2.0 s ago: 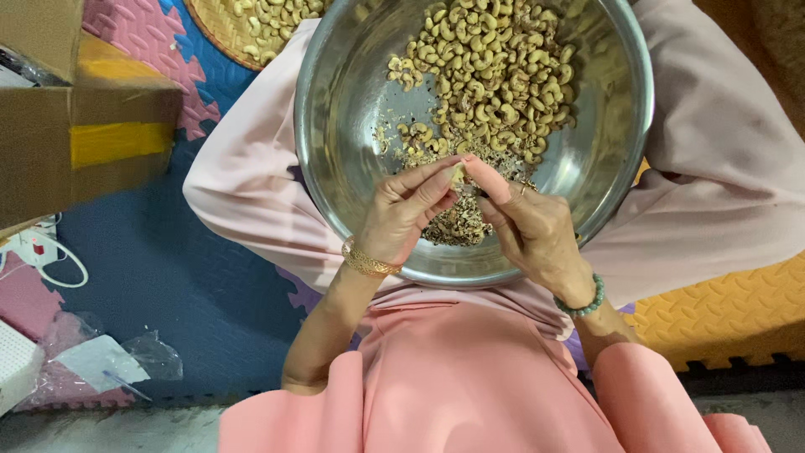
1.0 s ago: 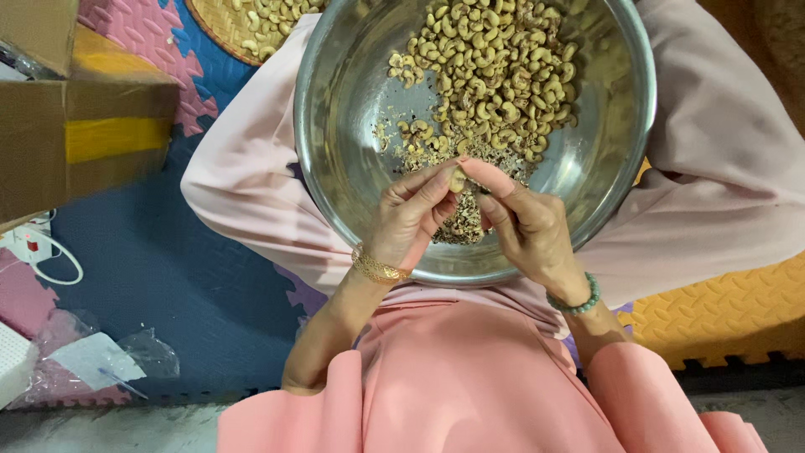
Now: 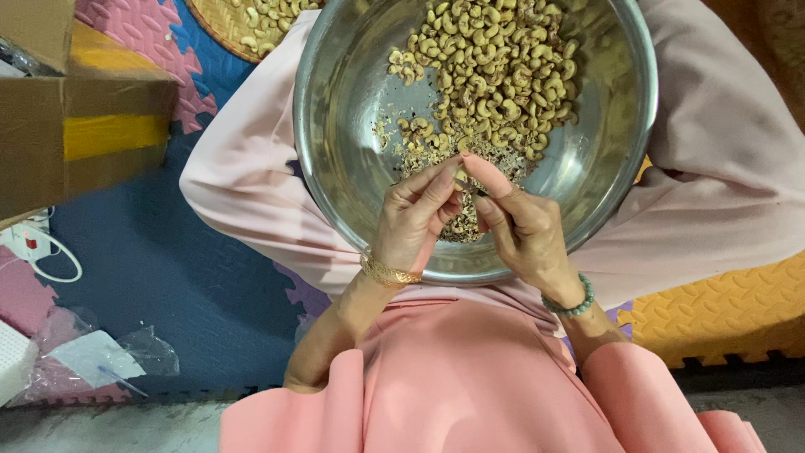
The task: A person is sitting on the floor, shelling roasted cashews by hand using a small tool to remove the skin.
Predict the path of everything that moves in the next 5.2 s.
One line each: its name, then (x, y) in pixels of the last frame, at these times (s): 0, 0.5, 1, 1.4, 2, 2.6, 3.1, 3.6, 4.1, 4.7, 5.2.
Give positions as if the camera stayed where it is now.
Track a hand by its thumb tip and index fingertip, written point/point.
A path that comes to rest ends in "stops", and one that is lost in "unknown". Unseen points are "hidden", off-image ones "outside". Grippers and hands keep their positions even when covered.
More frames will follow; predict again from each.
small dark-handled peeling knife: (478, 191) (484, 185) (473, 189) (485, 185) (484, 177) (481, 177) (502, 174) (513, 195) (508, 188) (496, 178) (493, 185)
pale cashew nut: (459, 180) (465, 179) (459, 181) (463, 176) (470, 156) (465, 161) (475, 157) hidden hidden hidden hidden
left hand: (449, 177)/(456, 157) (455, 176)/(463, 157) (448, 178)/(456, 158) (451, 170)/(463, 155) (457, 156)/(470, 139) (453, 162)/(464, 146) (456, 156)/(469, 142) (306, 2)/outside (409, 93)/(409, 91) (421, 110)/(411, 104) (429, 97)/(433, 79)
right hand: (479, 198)/(471, 155) (489, 193)/(476, 156) (476, 194)/(464, 158) (496, 188)/(481, 152) (488, 185)/(486, 138) (484, 184)/(478, 143) (507, 171)/(496, 128) (492, 197)/(484, 185) (487, 193)/(481, 170) (504, 183)/(485, 169) (495, 189)/(482, 173)

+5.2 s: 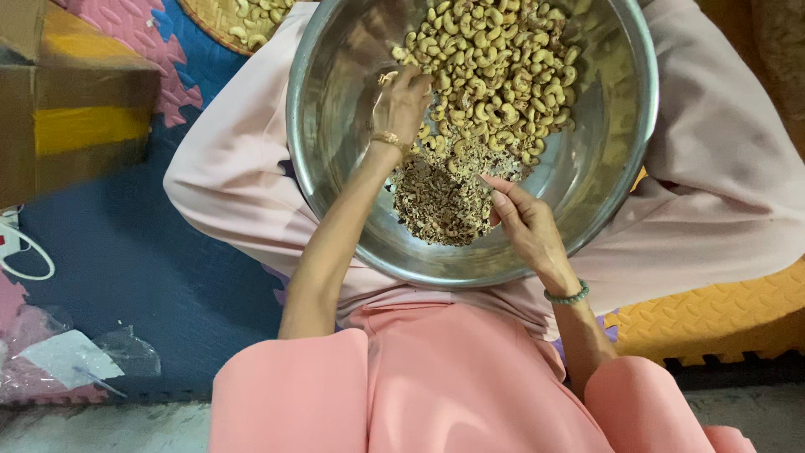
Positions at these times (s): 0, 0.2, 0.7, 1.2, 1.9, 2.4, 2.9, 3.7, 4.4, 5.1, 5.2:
small dark-handled peeling knife: (492, 190) (493, 189) (500, 174) (500, 189) (500, 209) (497, 206) (498, 212) (496, 207) (491, 207) (491, 198) (491, 197)
pale cashew nut: hidden hidden (453, 139) (469, 173) (475, 181) (476, 183) (477, 189) (477, 188) stops
left hand: (426, 94)/(431, 77) (425, 89)/(425, 82) (439, 139)/(449, 121) (451, 171)/(458, 156) (458, 178)/(475, 156) (461, 178)/(476, 158) (466, 180)/(479, 159) (465, 183)/(477, 153) (461, 182)/(469, 157) stops
right hand: (495, 195)/(481, 178) (497, 195)/(482, 177) (511, 184)/(493, 158) (504, 200)/(493, 160) (504, 217)/(497, 173) (503, 213)/(496, 168) (503, 218)/(495, 172) (504, 216)/(491, 174) (497, 212)/(492, 164) (498, 204)/(492, 164) (496, 201)/(490, 161)

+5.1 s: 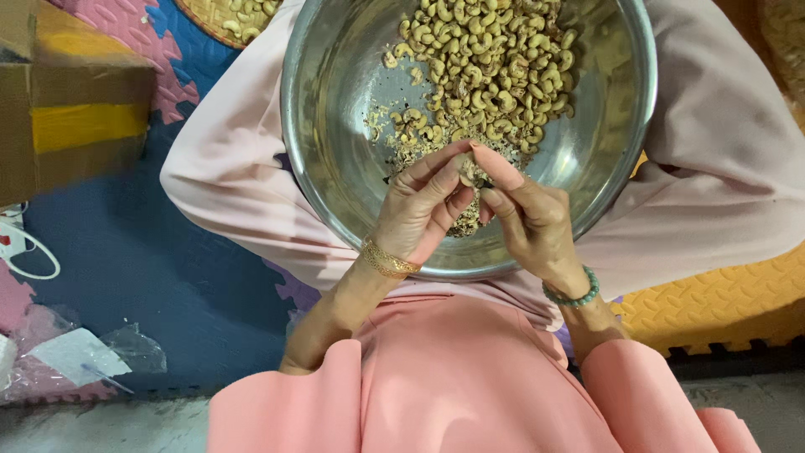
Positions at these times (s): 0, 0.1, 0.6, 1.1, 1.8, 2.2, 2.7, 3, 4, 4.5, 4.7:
pale cashew nut: (469, 171) (469, 170) (472, 165) (464, 166) (464, 166) (464, 164) (461, 169) (458, 177) (455, 173) (454, 176) (453, 180)
left hand: (456, 167)/(461, 144) (454, 167)/(458, 143) (457, 168)/(456, 142) (452, 169)/(448, 144) (450, 168)/(456, 140) (454, 185)/(454, 147) (460, 191)/(460, 148) (456, 191)/(455, 150) (439, 178)/(442, 152) stops
right hand: (491, 191)/(483, 150) (488, 188)/(481, 146) (495, 177)/(482, 138) (484, 182)/(472, 139) (496, 192)/(476, 150) (492, 193)/(476, 150) (488, 196)/(473, 153) (481, 189)/(468, 150) (489, 204)/(471, 157) stops

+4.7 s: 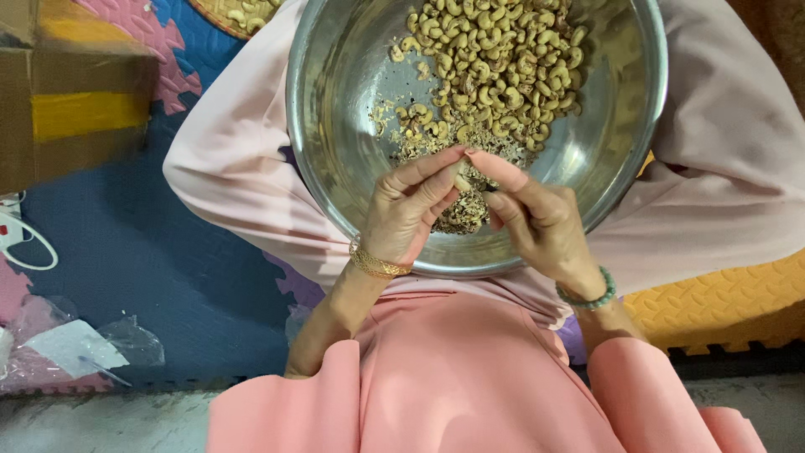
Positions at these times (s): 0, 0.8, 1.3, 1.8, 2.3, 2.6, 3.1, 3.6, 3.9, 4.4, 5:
small dark-handled peeling knife: (483, 187) (480, 189) (486, 180) (486, 180) (490, 173) (499, 182) (489, 195) (486, 183) (489, 182) (493, 180) (483, 180)
left hand: (451, 175)/(454, 149) (458, 179)/(453, 134) (462, 182)/(454, 143) (468, 185)/(459, 148) (462, 184)/(459, 153) (454, 181)/(459, 146) (451, 177)/(457, 147) (453, 170)/(458, 143) (457, 173)/(461, 147) (452, 169)/(463, 139) (452, 178)/(459, 147)
right hand: (490, 198)/(478, 154) (488, 194)/(484, 141) (485, 187)/(483, 141) (486, 187)/(480, 143) (497, 183)/(482, 148) (506, 191)/(487, 150) (496, 203)/(485, 153) (485, 189)/(479, 145) (493, 178)/(474, 145) (500, 185)/(486, 140) (487, 187)/(477, 158)

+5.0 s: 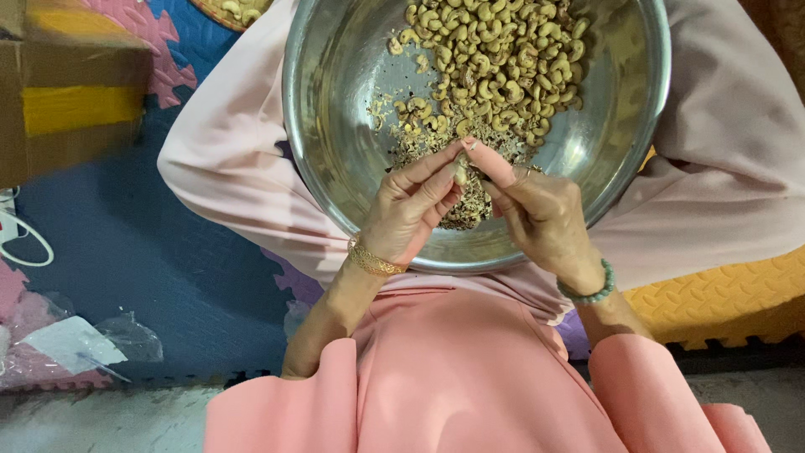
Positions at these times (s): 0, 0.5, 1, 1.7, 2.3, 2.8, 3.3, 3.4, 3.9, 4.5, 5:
pale cashew nut: (460, 170) (468, 167) (466, 165) (462, 175) (464, 167) (460, 162) (463, 160) (464, 161) (459, 153) (464, 152) (463, 148)
right hand: (486, 183)/(475, 154) (501, 175)/(483, 137) (502, 182)/(489, 139) (490, 189)/(476, 152) (503, 180)/(491, 140) (489, 183)/(478, 141) (493, 190)/(475, 150) (497, 192)/(480, 150) (486, 198)/(473, 161) (489, 194)/(479, 154) (487, 191)/(475, 154)

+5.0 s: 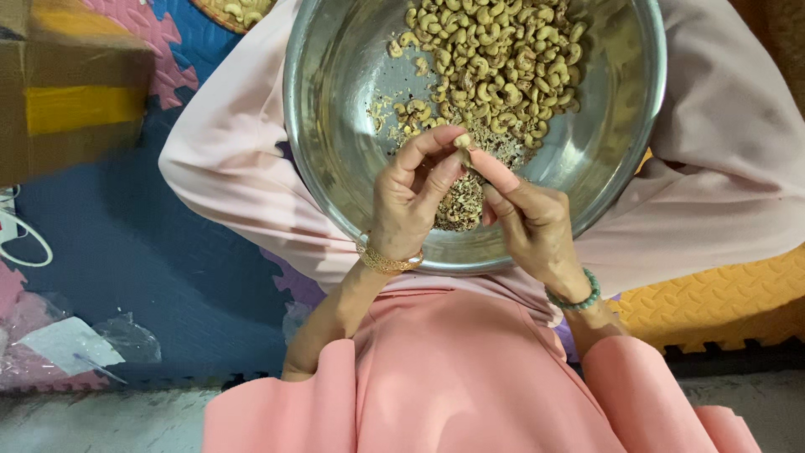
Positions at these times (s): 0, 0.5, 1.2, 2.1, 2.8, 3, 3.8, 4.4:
small dark-handled peeling knife: (482, 181) (486, 183) (484, 181) (485, 188) (480, 187) (487, 178) (500, 191) (490, 187)
pale cashew nut: (463, 147) (467, 153) (464, 157) (466, 182) (466, 182) (469, 178) (463, 164) (460, 166)
left hand: (450, 161)/(456, 129) (455, 166)/(462, 135) (455, 171)/(460, 139) (455, 188)/(462, 158) (456, 184)/(462, 157) (459, 186)/(465, 150) (458, 173)/(458, 151) (457, 173)/(450, 154)
right hand: (487, 190)/(475, 153) (491, 188)/(485, 141) (487, 189)/(475, 153) (488, 196)/(472, 156) (485, 189)/(466, 157) (496, 183)/(474, 155) (506, 188)/(486, 153) (497, 191)/(484, 153)

